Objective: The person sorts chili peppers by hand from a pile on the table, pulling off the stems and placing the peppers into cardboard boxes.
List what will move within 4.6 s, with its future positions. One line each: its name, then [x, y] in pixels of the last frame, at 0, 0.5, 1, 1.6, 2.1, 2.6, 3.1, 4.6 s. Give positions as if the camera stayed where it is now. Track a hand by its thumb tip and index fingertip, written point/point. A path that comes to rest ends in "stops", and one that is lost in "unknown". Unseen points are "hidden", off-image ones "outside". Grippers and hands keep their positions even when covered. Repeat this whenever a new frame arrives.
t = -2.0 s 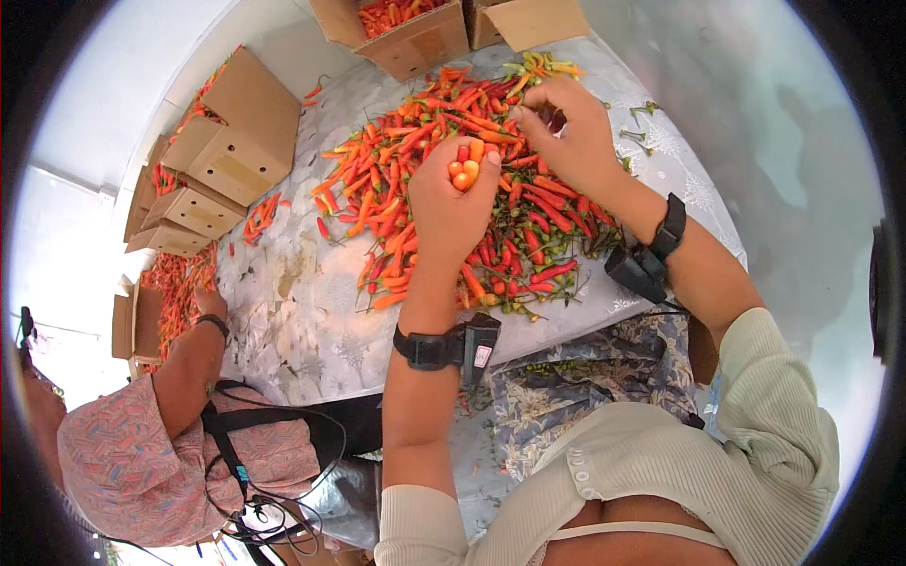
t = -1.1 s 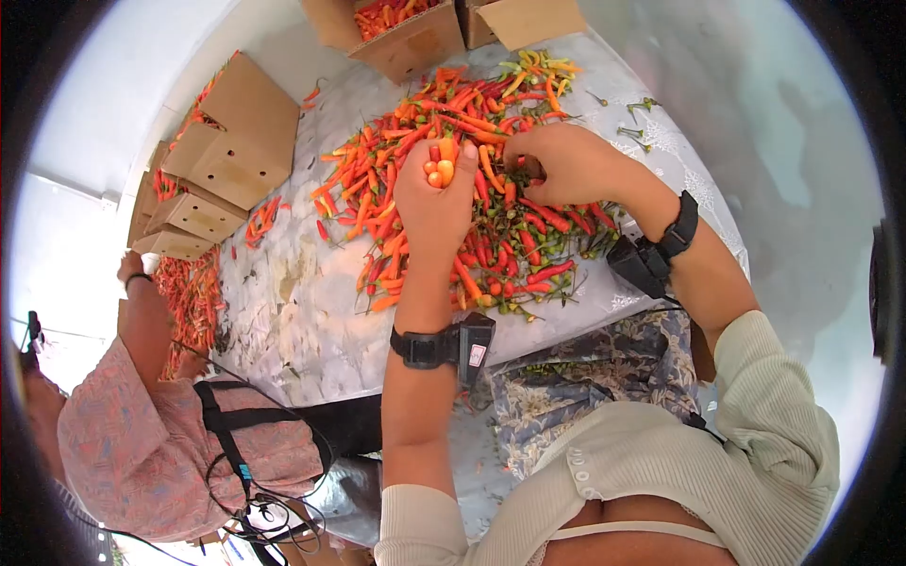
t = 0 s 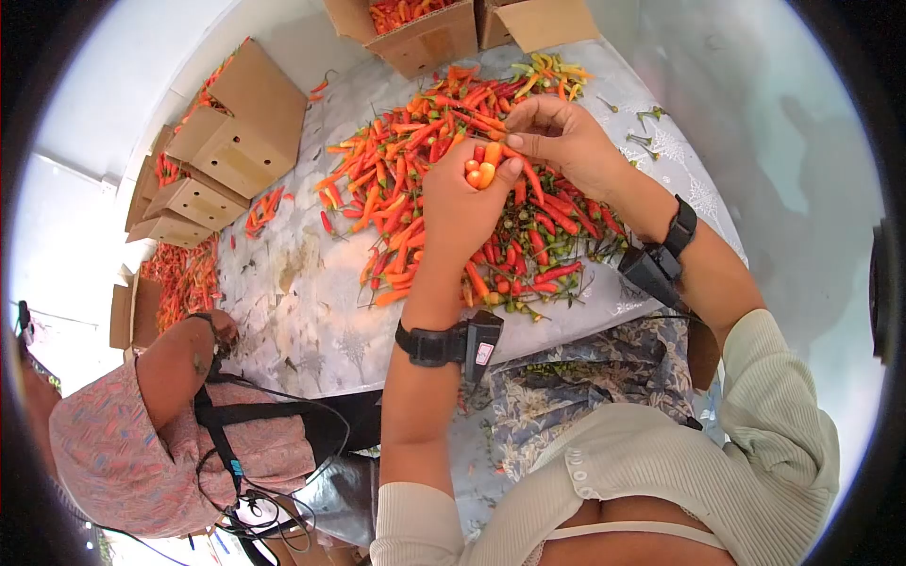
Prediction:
left hand: [518, 159]/[501, 159] [506, 158]/[487, 146] [514, 158]/[497, 145] [512, 159]/[498, 148] [519, 163]/[505, 155] [514, 160]/[504, 151] [515, 160]/[505, 151] [506, 152]/[487, 149]
right hand: [511, 135]/[505, 125] [508, 145]/[502, 139] [510, 145]/[509, 139] [512, 146]/[515, 137] [512, 141]/[514, 142] [511, 145]/[523, 141] [519, 151]/[522, 143] [504, 135]/[505, 138]

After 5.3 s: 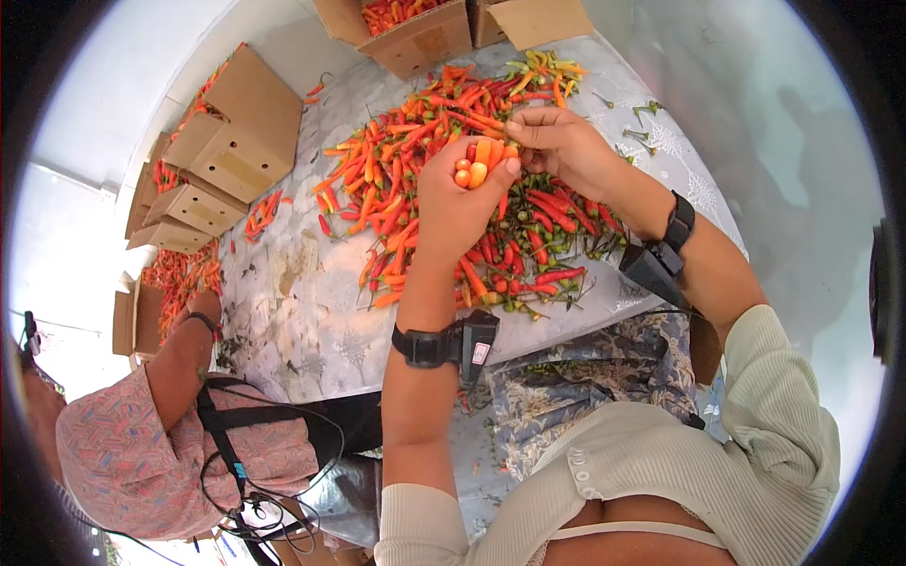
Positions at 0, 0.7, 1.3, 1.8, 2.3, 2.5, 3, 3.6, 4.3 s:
bunch of orange and red chili peppers: [478, 161] [474, 160] [441, 151] [439, 151] [467, 155] [465, 156] [472, 160] [481, 165] [423, 152]
red chili pepper: hidden hidden hidden [496, 158] [500, 143] [499, 145] [508, 151] [521, 161] hidden
left hand: [515, 163]/[501, 152] [507, 155]/[494, 145] [474, 137]/[455, 134] [471, 138]/[451, 135] [503, 150]/[483, 147] [505, 151]/[485, 150] [511, 158]/[494, 150] [522, 166]/[507, 152] [463, 138]/[442, 136]
right hand: [508, 121]/[513, 140] [533, 93]/[544, 94] [562, 216]/[566, 188] [511, 159]/[504, 140] [507, 136]/[502, 128] [508, 135]/[508, 132] [510, 135]/[513, 144] [519, 131]/[515, 143] [522, 164]/[506, 150]

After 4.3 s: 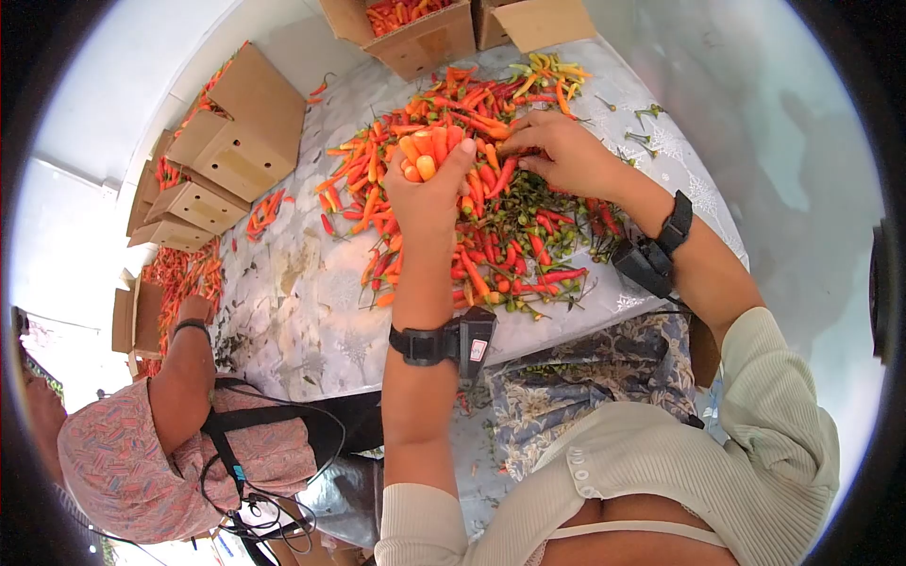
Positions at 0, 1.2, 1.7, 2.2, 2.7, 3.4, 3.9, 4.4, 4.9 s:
bunch of orange and red chili peppers: [429, 151] [417, 148] [432, 148] [444, 152] [470, 158] [476, 161] [443, 155] [444, 154] [475, 160]
left hand: [469, 139]/[448, 137] [448, 148]/[437, 142] [467, 148]/[449, 140] [480, 144]/[461, 138] [509, 159]/[483, 146] [514, 164]/[490, 142] [487, 158]/[459, 137] [483, 149]/[464, 141] [520, 167]/[491, 152]
right hand: [526, 165]/[510, 151] [499, 183]/[484, 172] [510, 175]/[503, 160] [509, 132]/[507, 122] [505, 140]/[510, 141] [524, 109]/[518, 119] [563, 195]/[572, 173] [518, 152]/[522, 137] [512, 135]/[509, 139]

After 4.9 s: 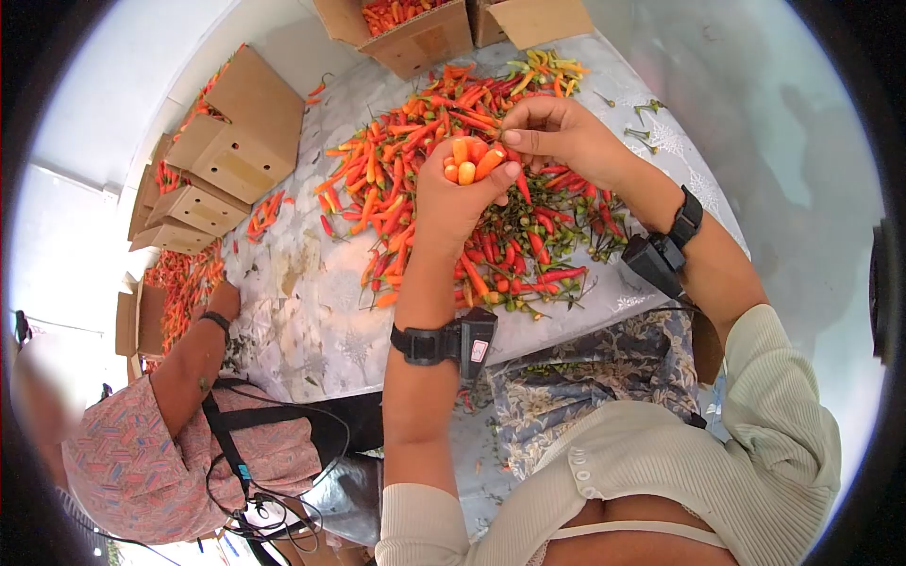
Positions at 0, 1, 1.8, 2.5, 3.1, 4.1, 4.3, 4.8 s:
bunch of orange and red chili peppers: [471, 160] [476, 163] [439, 154] [432, 153] [471, 161] [459, 157] [431, 151] [435, 153]
slender red chili pepper: [520, 178] [506, 198] hidden hidden hidden hidden hidden hidden
slender orange chili pepper: hidden hidden hidden [503, 153] [511, 184] [495, 183] hidden hidden
left hand: [517, 166]/[487, 151] [518, 171]/[494, 156] [480, 154]/[460, 140] [472, 147]/[453, 132] [515, 165]/[492, 152] [500, 162]/[477, 142] [472, 151]/[459, 137] [480, 158]/[457, 140]
right hand: [507, 134]/[505, 138] [505, 146]/[519, 145] [538, 100]/[540, 84] [508, 125]/[519, 129] [502, 132]/[511, 137] [548, 97]/[547, 84] [537, 144]/[519, 133] [509, 139]/[517, 129]

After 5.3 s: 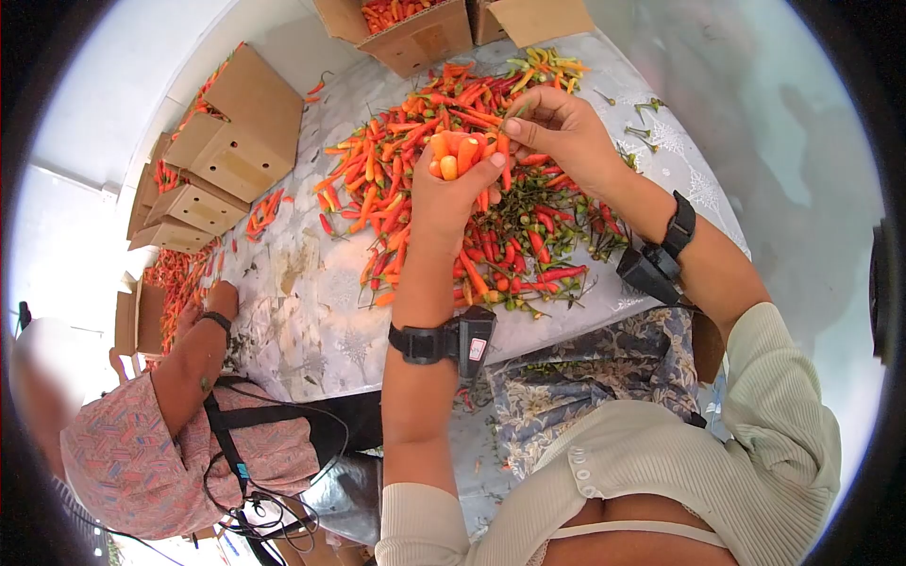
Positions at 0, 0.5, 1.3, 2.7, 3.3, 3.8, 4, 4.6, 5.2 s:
right hand: [504, 125]/[510, 126] [500, 128]/[510, 139] [555, 76]/[551, 80] [516, 123]/[507, 127] [508, 135]/[511, 131] [527, 123]/[537, 111] [542, 168]/[562, 156] [516, 111]/[514, 124] [509, 119]/[514, 134]

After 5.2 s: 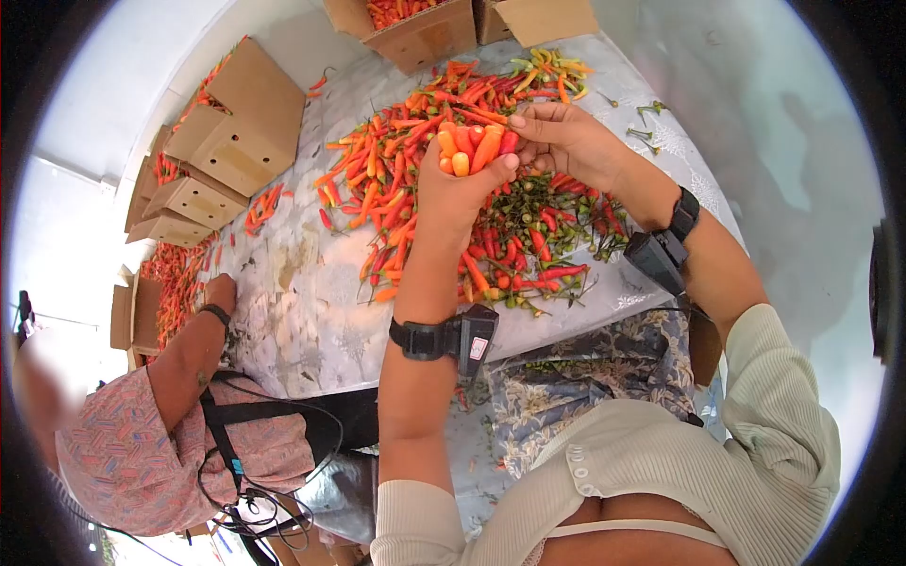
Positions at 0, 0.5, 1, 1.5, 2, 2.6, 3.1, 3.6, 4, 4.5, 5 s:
bunch of orange and red chili peppers: [469, 147] [467, 146] [467, 145] [468, 146] [454, 143] [455, 145] [445, 145] [454, 145] [455, 147] [465, 148] [455, 147]
plump deep red chili pepper: [508, 144] [505, 144] [504, 143] [505, 142] [493, 135] [494, 139] [480, 136] [488, 136] [488, 139] [501, 142] [491, 141]
yellow-orange chili pepper: hidden [539, 166] [539, 166] [539, 166] hidden hidden [519, 162] [502, 145] [501, 146] [515, 150] [504, 149]
left hand: [515, 160]/[487, 137] [512, 161]/[484, 136] [512, 159]/[485, 134] [512, 159]/[486, 135] [500, 147]/[474, 133] [503, 163]/[468, 132] [496, 156]/[456, 131] [495, 154]/[482, 133] [500, 156]/[485, 134] [515, 164]/[499, 138] [500, 159]/[490, 138]
right hand: [514, 117]/[518, 132] [507, 124]/[522, 133] [512, 127]/[524, 124] [517, 129]/[527, 122] [552, 172]/[538, 163] [552, 174]/[534, 161] [504, 137]/[500, 132] [513, 125]/[510, 123] [508, 126]/[512, 131] [520, 120]/[520, 135] [514, 121]/[514, 138]

